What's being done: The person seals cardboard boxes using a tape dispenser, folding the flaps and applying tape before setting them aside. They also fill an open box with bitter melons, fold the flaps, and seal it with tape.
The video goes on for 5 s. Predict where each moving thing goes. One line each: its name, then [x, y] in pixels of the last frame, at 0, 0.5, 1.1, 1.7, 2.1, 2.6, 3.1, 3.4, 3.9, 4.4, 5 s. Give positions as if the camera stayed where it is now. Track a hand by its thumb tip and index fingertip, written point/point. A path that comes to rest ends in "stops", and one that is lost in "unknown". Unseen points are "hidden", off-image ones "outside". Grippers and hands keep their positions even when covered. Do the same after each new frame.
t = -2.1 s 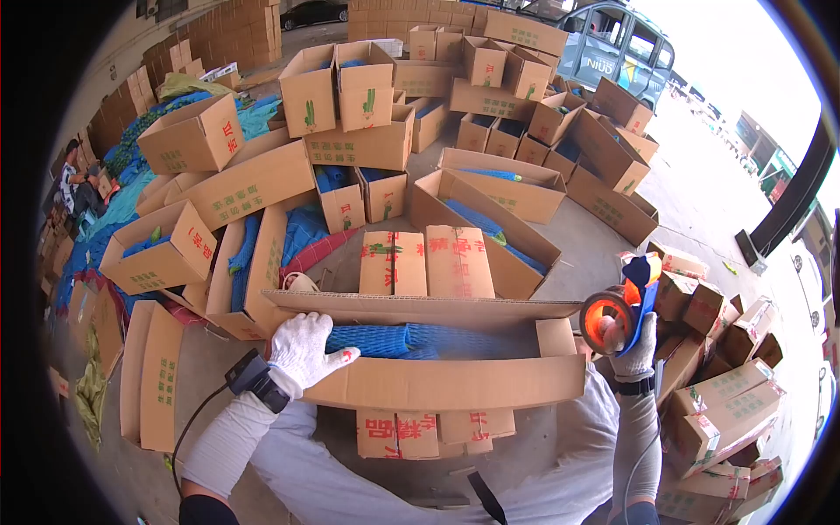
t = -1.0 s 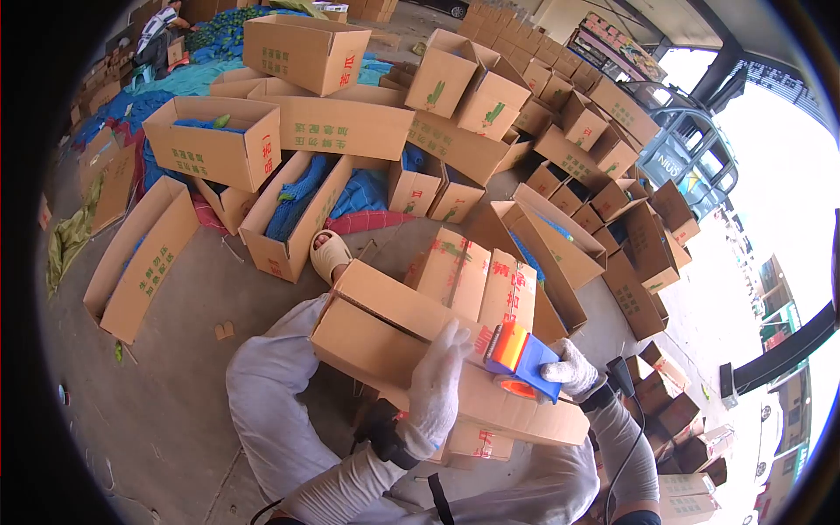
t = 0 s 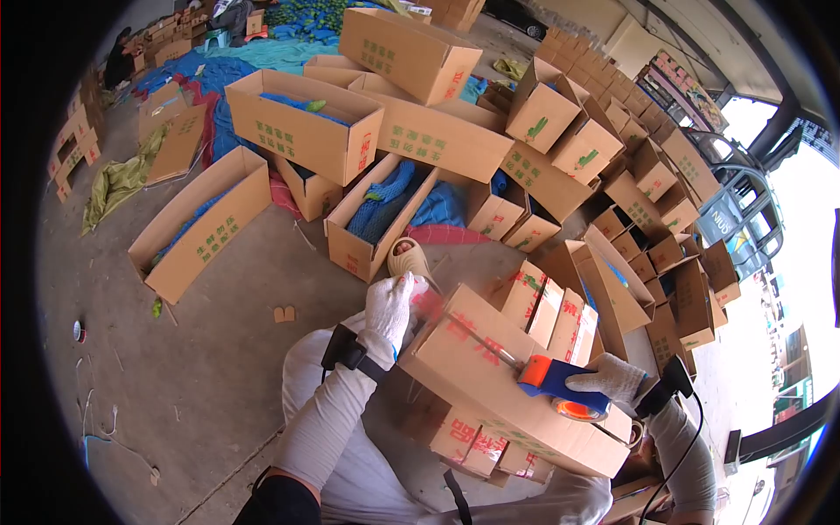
blue and orange tape dispenser: [564, 387] [558, 386] [639, 455] [589, 465] [611, 464] [613, 453] [640, 492] outside outside [545, 494] [604, 437]
long cardboard box: [512, 383] [523, 387] [551, 403] [535, 429] [553, 414] [542, 393] [564, 410] stops
left hand: [408, 277]/[421, 286] [476, 314]/[476, 280] [527, 352]/[537, 318] [538, 352]/[543, 322] [581, 401]/[591, 371] [591, 421]/[603, 391] [629, 432]/[624, 423] [650, 515]/[646, 512] [652, 470]/[649, 475] [626, 409]/[622, 403] [627, 418]/[615, 419]
right hand: [569, 388]/[573, 390] [543, 374]/[572, 379] [637, 454]/[641, 454] [587, 462]/[580, 462] [600, 451]/[606, 451] [602, 438]/[608, 440] [643, 500]/[634, 494] outside outside [535, 506]/[537, 491] [575, 430]/[569, 420]

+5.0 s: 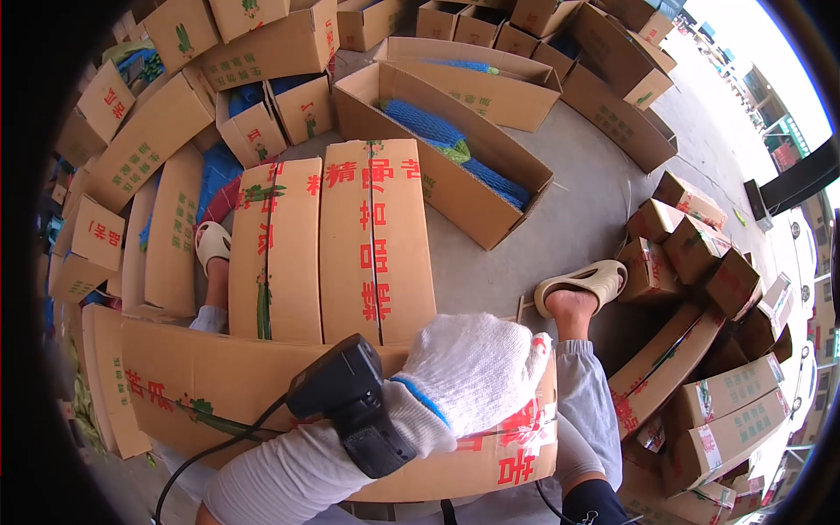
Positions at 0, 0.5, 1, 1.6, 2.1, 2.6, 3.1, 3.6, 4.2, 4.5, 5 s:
blue and orange tape dispenser: [518, 379] [551, 226] [605, 460] [354, 263] [619, 324] outside outside [517, 515] [524, 277] [570, 229] [630, 358]
long cardboard box: [341, 413] [311, 406] [262, 416] [307, 431] [334, 435] [391, 431] [391, 431] [426, 463] [501, 443] [487, 466] outside
left hand: [535, 346]/[509, 351] [484, 243]/[496, 241] [320, 402]/[321, 359] outside [308, 523]/[373, 513] outside/[617, 508] outside/[581, 512] [556, 334]/[528, 318] [546, 274]/[512, 245] [505, 242]/[525, 254] [434, 467]/[444, 408]
right hand: [498, 344]/[483, 328] [539, 206]/[532, 180] [569, 460]/[588, 437] [325, 318]/[349, 303] [582, 384]/[585, 354] outside outside outside [530, 260]/[516, 239] [564, 216]/[570, 183] [598, 364]/[593, 350]

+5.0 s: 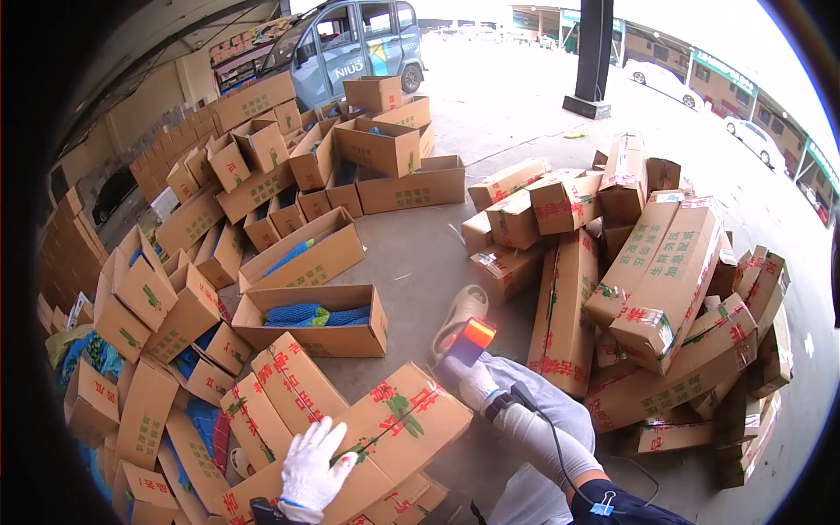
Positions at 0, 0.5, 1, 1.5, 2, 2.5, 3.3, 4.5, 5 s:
blue and orange tape dispenser: [467, 345] [489, 392] [513, 441] [366, 502] [334, 516] [331, 519] [328, 510] [314, 509] [325, 513]
long cardboard box: [361, 453] [568, 301] [672, 180] stops

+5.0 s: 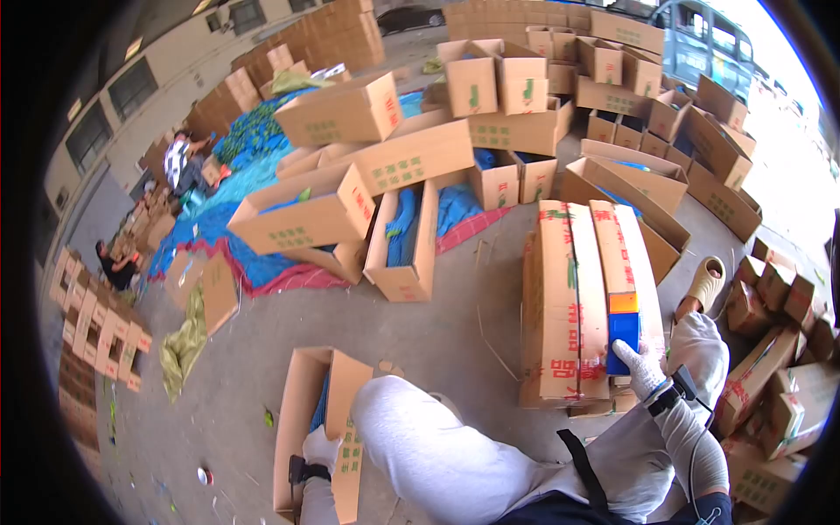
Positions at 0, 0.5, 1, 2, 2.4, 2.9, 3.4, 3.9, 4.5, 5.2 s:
blue and orange tape dispenser: [622, 333] [684, 339] [761, 357] [719, 271] [743, 266] [690, 290] [661, 259] [661, 271] [670, 273] [636, 272]
long cardboard box: [322, 430] [391, 293] [631, 282] [612, 288] [603, 296] [611, 307] [599, 304] [591, 297] stops
left hand: [342, 437]/[334, 431] [412, 369]/[405, 340] [672, 335]/[673, 317] [588, 302]/[545, 276] [558, 273]/[549, 256] [628, 284]/[624, 254] [620, 296]/[612, 265] [617, 251]/[637, 246] [445, 254]/[462, 249] [494, 320]/[492, 323]
right hand: [617, 343]/[614, 342] [682, 344]/[671, 344] [767, 359]/[756, 354] [739, 266]/[720, 270] [761, 265]/[734, 262] [706, 304]/[688, 308] [679, 254]/[667, 275] [679, 270]/[671, 282] [683, 274]/[683, 276] [616, 273]/[649, 262]

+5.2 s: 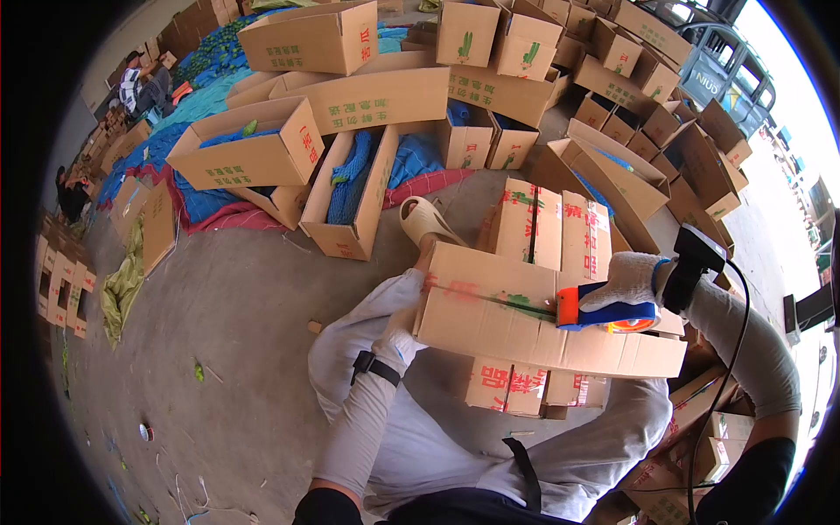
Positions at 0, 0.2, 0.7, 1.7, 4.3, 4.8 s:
blue and orange tape dispenser: [606, 310] [606, 309] [665, 321] [633, 367] [702, 359] [646, 368]
long cardboard box: [545, 318] [551, 312] [613, 309] [673, 318] [614, 325] [596, 336]
left hand: [434, 312]/[432, 310] [429, 287]/[420, 258] [556, 287]/[555, 250] [593, 300]/[597, 267] [680, 327]/[680, 313] [509, 363]/[505, 328]
right hand: [584, 308]/[622, 299] [584, 310]/[616, 299] [661, 324]/[678, 320] [633, 361]/[633, 370] [690, 362]/[690, 351] [633, 361]/[637, 356]

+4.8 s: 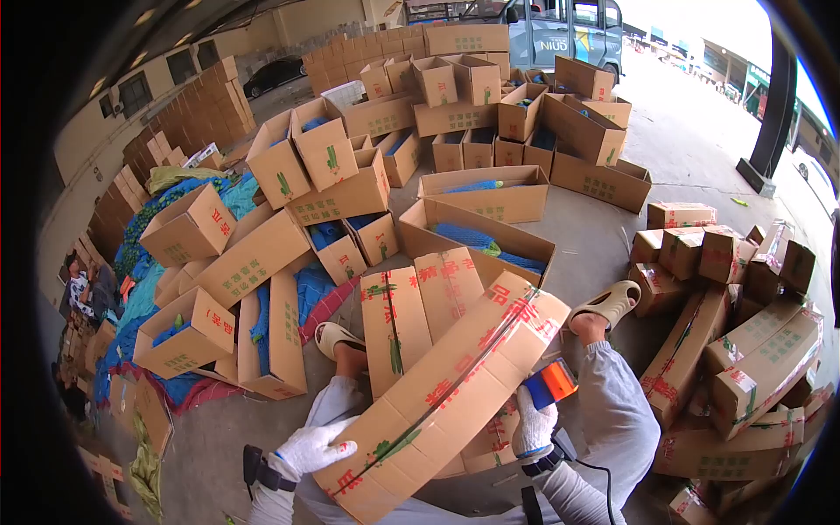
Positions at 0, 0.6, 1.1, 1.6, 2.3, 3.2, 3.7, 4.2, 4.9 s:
blue and orange tape dispenser: [549, 385] [498, 314] [622, 441] [604, 461] hidden [619, 363] [616, 396] [611, 430] [551, 357]
long cardboard box: [440, 394] [442, 414] [483, 404] [483, 404] [504, 368] [485, 395] [599, 346] [760, 313] [760, 313]
left hand: [358, 446]/[357, 418] [474, 435]/[512, 443] [587, 391]/[610, 387] [607, 377]/[615, 378] [550, 313]/[538, 296] [501, 398]/[495, 361] [456, 396]/[468, 389] [575, 443]/[584, 429] [373, 414]/[377, 410]
right hand: [527, 387]/[533, 378] [500, 340]/[507, 330] [623, 463]/[611, 456] [602, 485]/[595, 483] [543, 324]/[533, 316] [592, 373]/[593, 362] [627, 361]/[619, 349] [594, 435]/[597, 422] [537, 371]/[541, 368]

